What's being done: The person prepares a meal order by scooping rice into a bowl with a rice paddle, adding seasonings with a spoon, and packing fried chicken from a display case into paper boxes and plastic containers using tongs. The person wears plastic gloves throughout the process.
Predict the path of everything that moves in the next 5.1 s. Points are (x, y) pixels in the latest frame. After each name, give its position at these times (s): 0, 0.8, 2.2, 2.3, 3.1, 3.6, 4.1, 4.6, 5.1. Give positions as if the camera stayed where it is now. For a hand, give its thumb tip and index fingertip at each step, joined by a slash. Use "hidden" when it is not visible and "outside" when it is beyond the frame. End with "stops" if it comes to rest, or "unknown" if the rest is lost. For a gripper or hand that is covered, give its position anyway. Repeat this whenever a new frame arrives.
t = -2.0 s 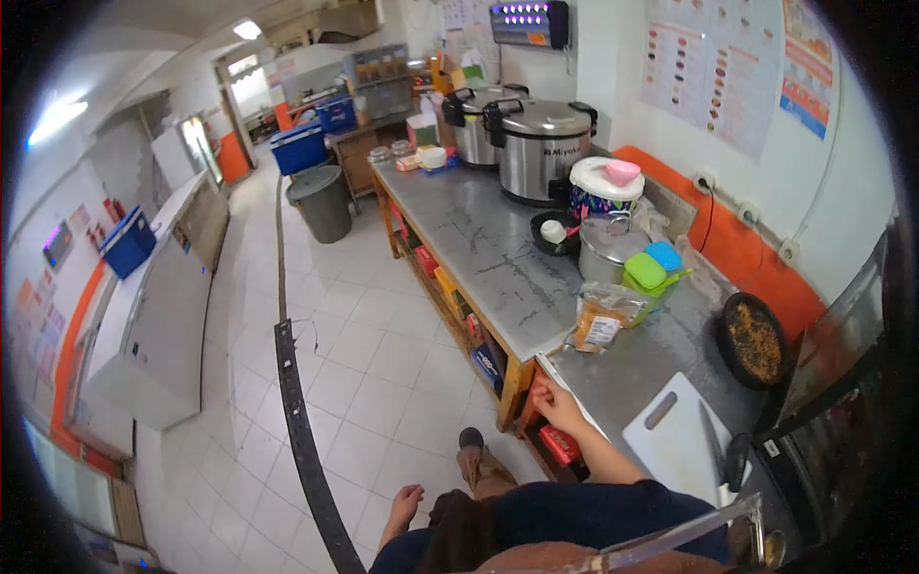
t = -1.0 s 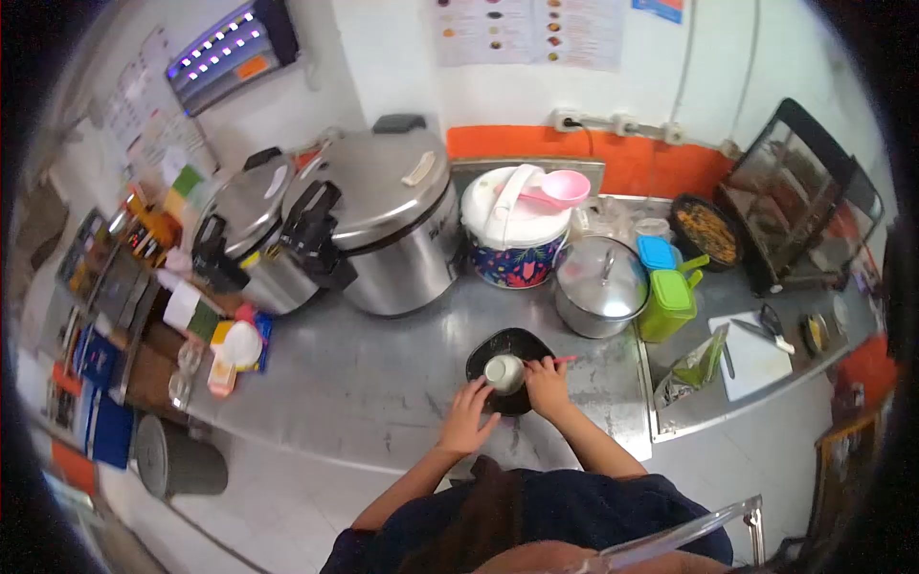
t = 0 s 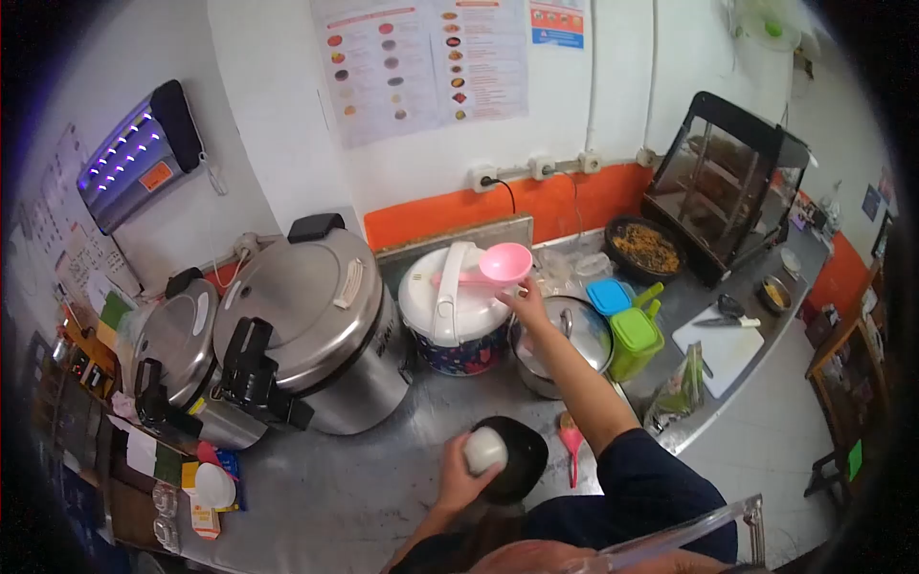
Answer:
small white cup: (485, 449) (438, 513) stops
light pink ladle: (504, 264) (549, 335) (446, 276) (444, 277) (440, 287) (446, 278) (449, 288) (449, 296) (434, 278)
left hand: (492, 463)/(468, 437) (449, 300)/(437, 283) (476, 364)/(422, 348) (480, 363)/(428, 348) (492, 359)/(442, 354) (483, 362)/(433, 355) (483, 363)/(436, 353) unknown
right hand: (501, 294)/(517, 275) (562, 365)/(567, 345) (458, 278)/(470, 255) (454, 280)/(466, 260) (458, 290)/(461, 275) (466, 291)/(463, 278) (473, 292)/(474, 291) (477, 297)/(479, 300) (456, 273)/(444, 259)

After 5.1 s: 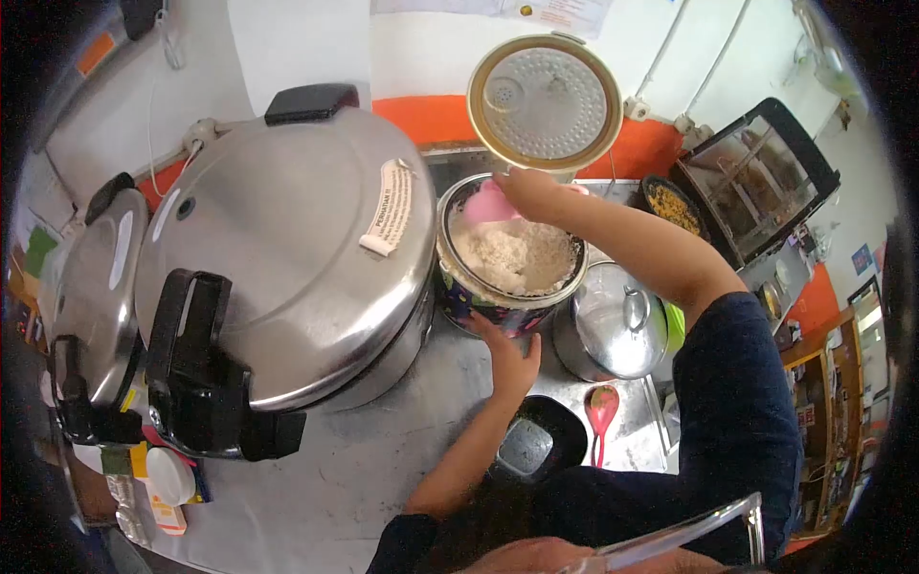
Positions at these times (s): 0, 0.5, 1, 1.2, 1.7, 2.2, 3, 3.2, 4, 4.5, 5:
light pink ladle: (490, 205) (496, 232) (498, 268) (510, 266) (519, 247) (595, 301) (693, 119) (640, 79) (629, 221) (601, 236) (597, 236)
green container lid: (673, 324) (673, 324) (673, 324) (673, 324) (673, 324) (673, 324) (673, 324) (673, 324) (673, 324) (673, 324) (693, 321)
left hand: (539, 333)/(474, 314) (551, 326)/(488, 316) (552, 338)/(485, 320) (547, 338)/(482, 319) (532, 354)/(477, 323) (464, 471)/(458, 460) (417, 533)/(408, 525) (416, 536)/(405, 531) (473, 523)/(466, 513) (461, 536)/(453, 526) (502, 505)/(499, 496)
right hand: (513, 203)/(498, 180) (505, 229)/(504, 219) (517, 269)/(508, 263) (536, 279)/(518, 268) (546, 253)/(540, 247) (611, 330)/(589, 313) (679, 142)/(656, 142) (634, 97)/(611, 98) (608, 247)/(621, 236) (590, 257)/(596, 248) (677, 328)/(691, 301)

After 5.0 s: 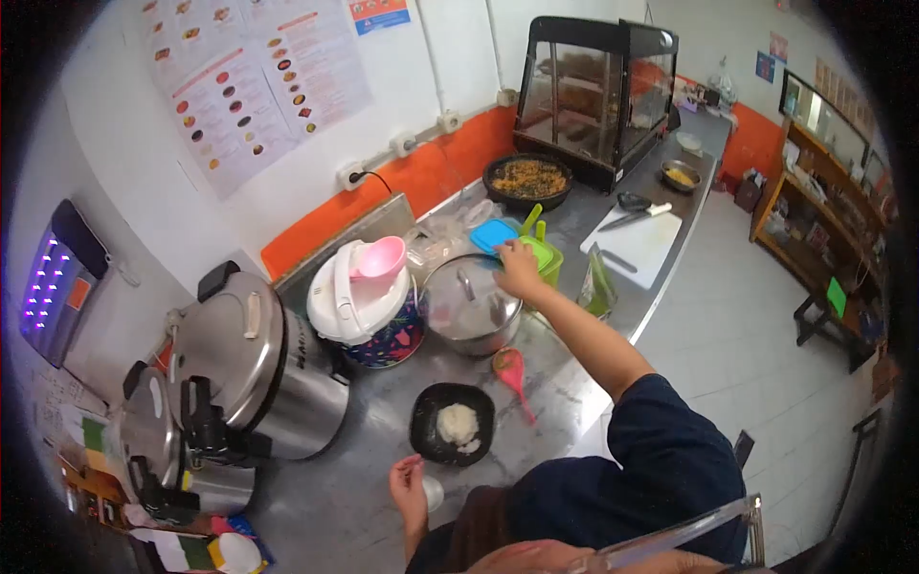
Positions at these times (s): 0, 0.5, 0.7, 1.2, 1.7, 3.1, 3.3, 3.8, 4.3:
blue container lid: (492, 235) (492, 235) (492, 235) (488, 235) (472, 218) outside outside (431, 560) (496, 352)
green-handled seasoning spoon: (531, 218) (531, 218) (531, 218) (514, 205) (510, 214) (487, 409) (487, 422) (512, 426) (557, 187)
left hand: (416, 467)/(411, 461) (512, 366)/(507, 361) (526, 285)/(514, 265) (501, 262)/(484, 220) (495, 236)/(462, 196) (483, 568)/outside outside (473, 545)/(395, 563) (549, 360)/(473, 327)
right hand: (497, 276)/(498, 248) (528, 212)/(523, 194) (528, 224)/(522, 212) (511, 215)/(511, 213) (511, 221)/(510, 222) (509, 401)/(503, 399) (516, 421)/(507, 416) (541, 425)/(532, 421) (565, 181)/(561, 179)

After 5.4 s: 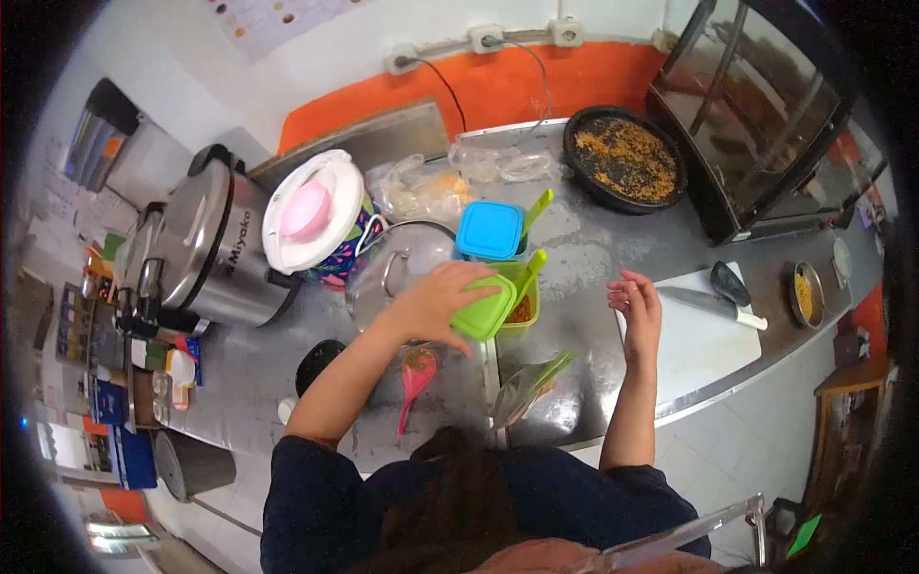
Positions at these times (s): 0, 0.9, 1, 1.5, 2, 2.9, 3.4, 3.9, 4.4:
black square bowl: (319, 366) (329, 385) (334, 382) (349, 420) (343, 422) (340, 421) (336, 422) (330, 423) (346, 417)
red-pink rice paddle: (415, 379) (414, 378) (415, 383) (330, 414) (324, 428) (334, 437) (338, 433) (345, 438) (344, 443)
left hand: (472, 351)/(499, 290) (306, 397)/(284, 386) (316, 406)/(294, 387) (317, 415)/(309, 395) (310, 414)/(312, 399) (312, 415)/(312, 402) (309, 415)/(309, 402) (311, 412)/(315, 407) (331, 400)/(334, 396)
right hand: (632, 283)/(624, 274) (403, 413)/(409, 396) (412, 409)/(416, 389) (344, 438)/(342, 424) (334, 451)/(335, 440) (348, 463)/(354, 462) (348, 452)/(348, 438) (361, 468)/(354, 442) (368, 474)/(361, 448)

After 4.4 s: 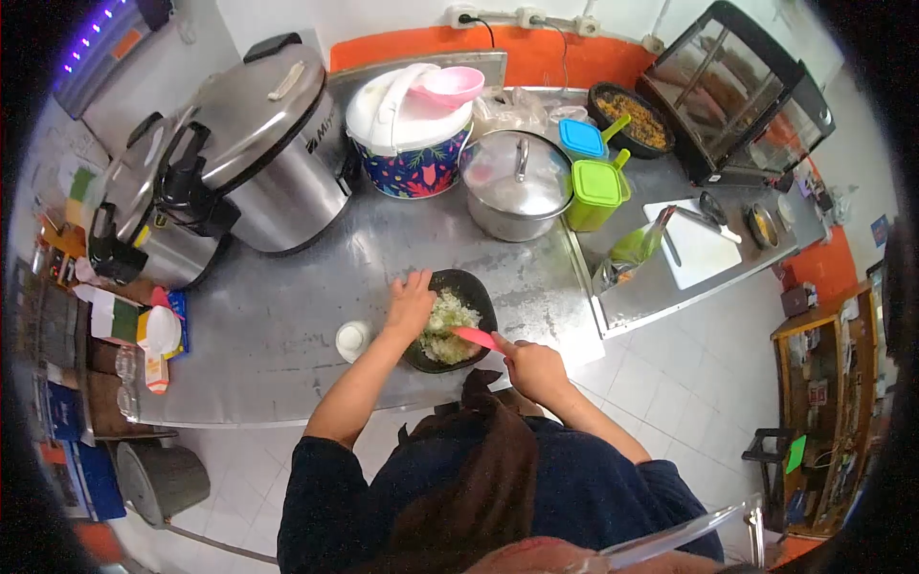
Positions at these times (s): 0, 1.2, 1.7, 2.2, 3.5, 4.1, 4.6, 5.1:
black square bowl: (448, 320) (427, 311) (427, 312) (430, 312) (440, 325) stops
red-pink rice paddle: (472, 336) (429, 338) (433, 336) (418, 338) (454, 306) (445, 305) (427, 304) (460, 349)
left hand: (426, 304)/(427, 301) (247, 397)/(237, 390) (402, 334)/(395, 324) stops
right hand: (511, 362)/(498, 333) (463, 338)/(459, 333) (459, 343)/(456, 335) (451, 347)/(442, 331) (484, 310)/(488, 313) (467, 317)/(473, 319) (453, 309)/(455, 307) (480, 339)/(490, 335)

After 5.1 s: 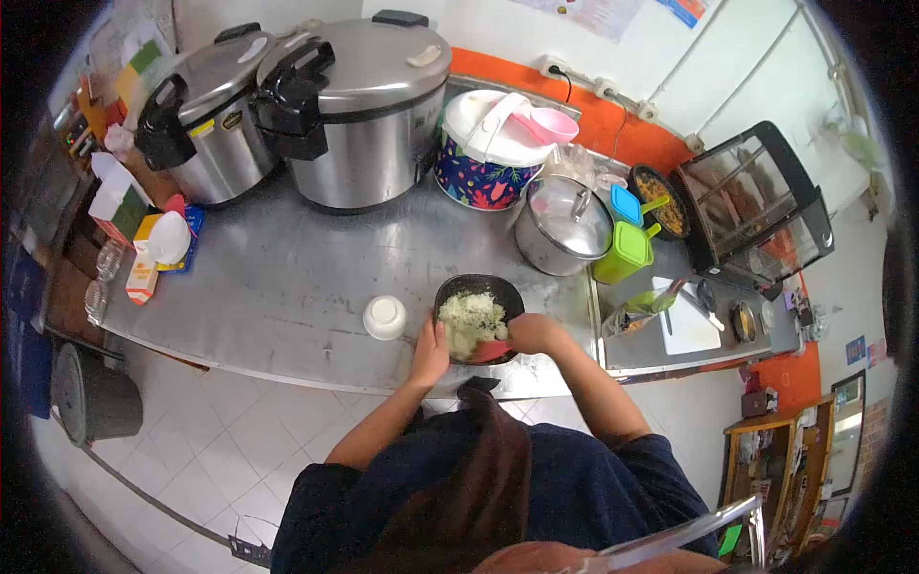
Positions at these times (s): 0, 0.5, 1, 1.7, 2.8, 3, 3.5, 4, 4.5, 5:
red-pink rice paddle: (490, 349) (501, 302) (490, 308) (475, 333) (485, 323) (491, 306) (495, 345) (483, 338) (476, 310) (510, 332)
right hand: (511, 344)/(519, 343) (515, 327)/(508, 335) (512, 325)/(516, 329) (494, 333)/(500, 336) (519, 332)/(514, 325) (512, 320)/(508, 308) (519, 338)/(530, 345) (503, 349)/(507, 353) (505, 320)/(506, 322) (525, 320)/(534, 319)

